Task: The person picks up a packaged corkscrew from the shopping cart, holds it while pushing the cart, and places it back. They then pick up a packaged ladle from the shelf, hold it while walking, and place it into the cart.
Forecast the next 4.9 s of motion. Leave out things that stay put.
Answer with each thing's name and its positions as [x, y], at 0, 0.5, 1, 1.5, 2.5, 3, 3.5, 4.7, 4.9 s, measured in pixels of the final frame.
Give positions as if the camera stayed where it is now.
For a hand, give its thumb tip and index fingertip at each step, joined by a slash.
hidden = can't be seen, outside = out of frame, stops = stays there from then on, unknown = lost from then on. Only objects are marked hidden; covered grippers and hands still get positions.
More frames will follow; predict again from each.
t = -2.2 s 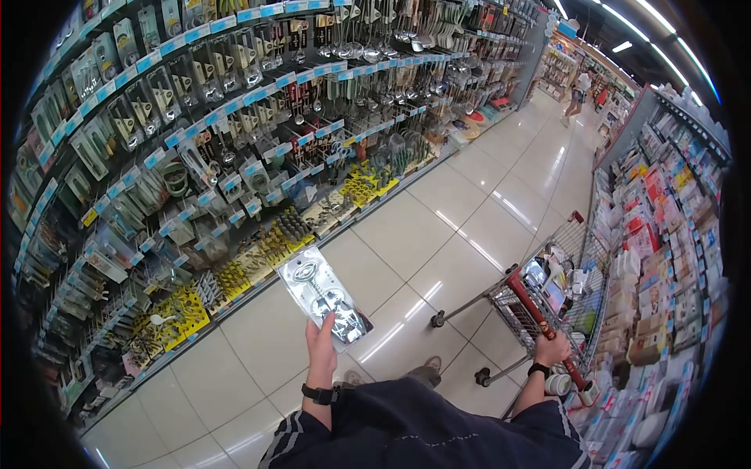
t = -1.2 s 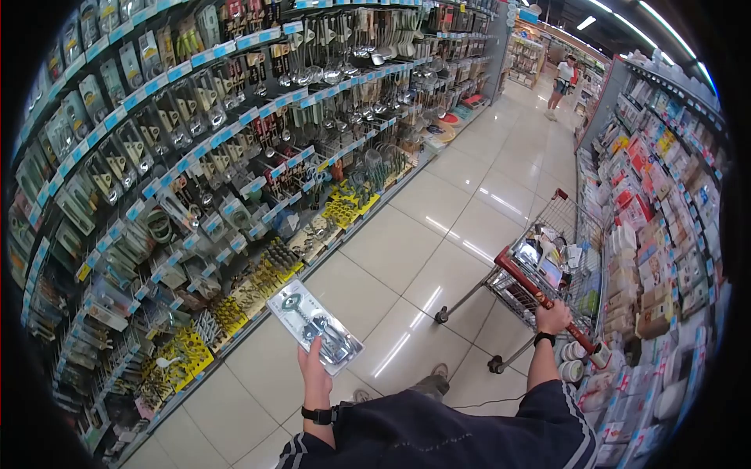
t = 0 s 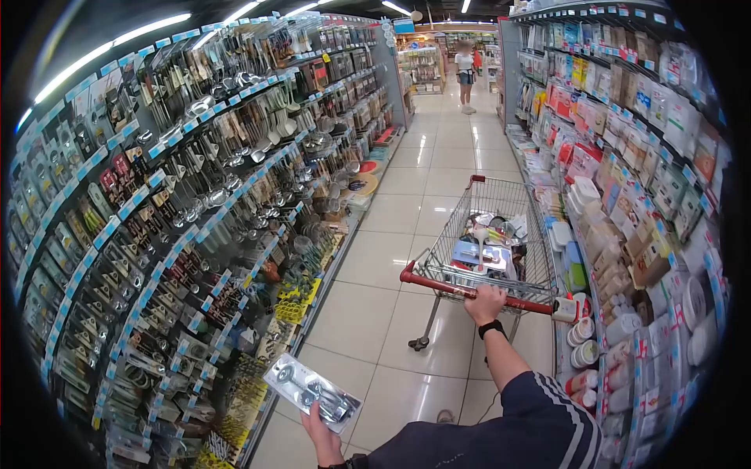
packaged winged corkscrew: [311, 392] [296, 397] [231, 418] [224, 430] [224, 427] [233, 424] [238, 423] stops
left hand: [315, 403]/[309, 394] [298, 409]/[296, 398] [221, 441]/[232, 418] [218, 451]/[226, 430] [225, 448]/[228, 424] [235, 444]/[239, 422] [236, 442]/[243, 422] stops
right hand: [473, 296]/[478, 293] [485, 283]/[490, 284] [492, 284]/[498, 279] stops

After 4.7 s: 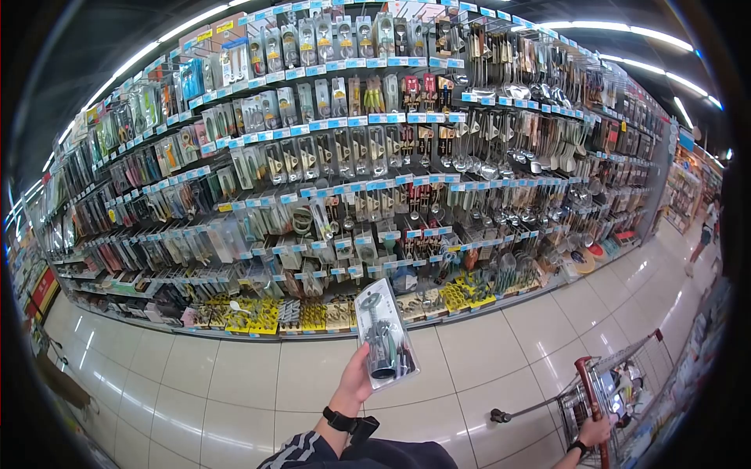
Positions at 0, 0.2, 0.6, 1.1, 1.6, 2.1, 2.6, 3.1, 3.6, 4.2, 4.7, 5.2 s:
packaged winged corkscrew: [384, 333] [384, 333] [386, 335] [394, 336] [462, 349] [539, 366] [591, 363] [589, 354] [541, 377] [461, 387] [382, 367] [337, 370]
wire shopping cart with red handle: [618, 388] [619, 388] [618, 388] [616, 388] [629, 388] [645, 389] [650, 384] [647, 379] [635, 386] [616, 392] [575, 413] [537, 435]
left hand: [367, 343]/[386, 336] [366, 343]/[386, 336] [370, 345]/[390, 338] [375, 344]/[395, 337] [444, 350]/[463, 346] [521, 360]/[538, 363] [584, 365]/[584, 367] [585, 353]/[585, 356] [537, 377]/[537, 378] [456, 389]/[458, 388] [376, 368]/[384, 368] [327, 370]/[338, 369]
right hand: [597, 418]/[602, 418] [596, 420]/[604, 417] [596, 419]/[600, 420] [595, 420]/[601, 420] [597, 419]/[600, 420] [600, 420]/[604, 421] [607, 420]/[609, 424] [611, 417]/[614, 420] [612, 418]/[614, 422] [596, 423]/[600, 424] [560, 446]/[566, 447] outside

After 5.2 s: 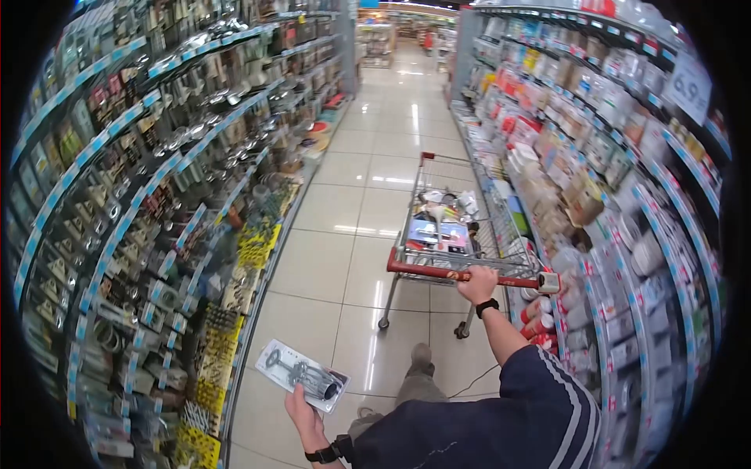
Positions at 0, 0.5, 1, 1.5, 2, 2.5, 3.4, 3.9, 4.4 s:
packaged winged corkscrew: [302, 375] [327, 374] [342, 456] outside outside outside hidden hidden hidden
wire shopping cart with red handle: [447, 224] [459, 237] [473, 244] [480, 265] [472, 327] [435, 414] outside [431, 455] [420, 459]
left hand: [299, 385]/[300, 375] [321, 385]/[325, 375] [338, 466]/[337, 453] outside outside outside unknown
right hand: [462, 276]/[469, 276] [460, 298]/[468, 299] [464, 299]/[469, 296] [468, 319]/[472, 316] [460, 379]/[471, 374] [411, 443]/[421, 441] outside outside outside/[422, 465]

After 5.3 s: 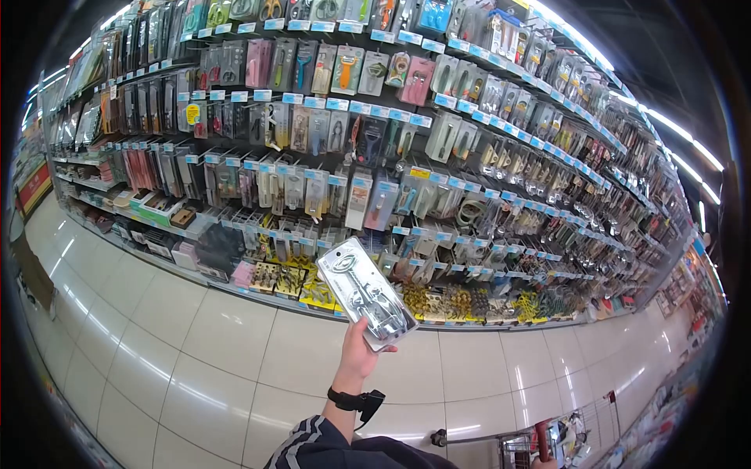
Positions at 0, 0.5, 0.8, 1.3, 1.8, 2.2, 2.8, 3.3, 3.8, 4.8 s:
packaged winged corkscrew: [366, 293] [392, 295] [384, 292] [336, 288] [300, 289] [291, 248] [292, 227] [280, 210] [283, 199] [287, 218]
wire shopping cart with red handle: [563, 441] [556, 447] [553, 452] [543, 453] [542, 450] [532, 442] [507, 418] [442, 379] [387, 342] [352, 325]
left hand: [364, 318]/[374, 306] [386, 321]/[398, 313] [380, 322]/[389, 310] [333, 318]/[343, 309] [295, 315]/[304, 307] [290, 271]/[294, 264] [285, 246]/[289, 241] [271, 221]/[272, 223] [274, 207]/[275, 209] [277, 224]/[279, 227]
right hand: [538, 454]/[545, 460] outside outside outside outside outside [492, 434]/[500, 441] [426, 387]/[432, 396] [357, 353]/[358, 361] [314, 336]/[315, 342]

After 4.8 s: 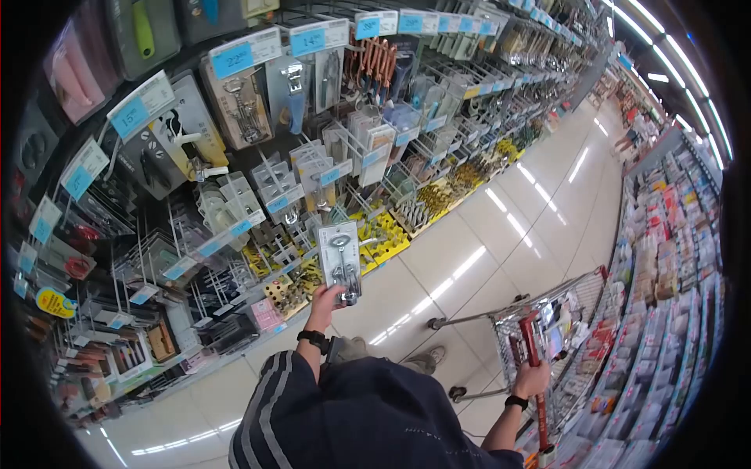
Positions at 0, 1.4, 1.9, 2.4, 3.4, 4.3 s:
packaged winged corkscrew: [340, 264] [300, 226] hidden hidden hidden hidden
wire shopping cart with red handle: [552, 329] [580, 319] [603, 327] [611, 321] [636, 307] [643, 269]
left hand: [340, 286]/[342, 285] [306, 258]/[303, 249] [286, 231]/[284, 231] [343, 234]/[330, 227] [589, 307]/[589, 302] [612, 286]/[611, 284]
right hand: [532, 361]/[537, 364] [552, 344]/[557, 346] [561, 341]/[565, 343] [571, 329]/[575, 331] [599, 319]/[602, 322] [619, 295]/[622, 298]

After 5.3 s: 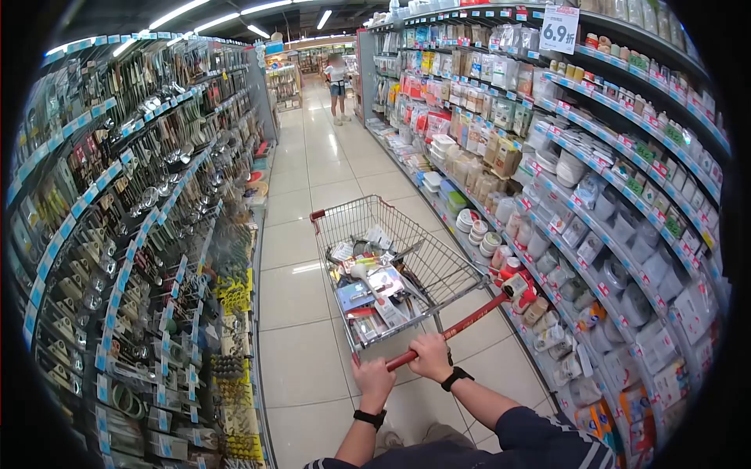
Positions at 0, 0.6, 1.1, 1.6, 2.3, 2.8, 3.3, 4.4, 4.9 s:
wire shopping cart with red handle: [379, 278] [390, 239] [391, 215] [383, 213] [379, 214] [385, 214] [377, 210] [359, 182] [342, 175]
left hand: [389, 366]/[385, 368] [382, 346]/[379, 348] [377, 319]/[375, 322] [373, 301]/[371, 306] [376, 304]/[375, 304] [376, 301]/[375, 300] [419, 268]/[406, 260] [370, 228]/[359, 225] [335, 207]/[326, 204]
right hand: [411, 356]/[414, 351] [485, 257]/[490, 254] [469, 236]/[474, 234] [456, 221]/[461, 220] [458, 222]/[462, 222] [457, 216]/[460, 217] [452, 198]/[456, 191] [424, 200]/[426, 196] [394, 190]/[402, 183]

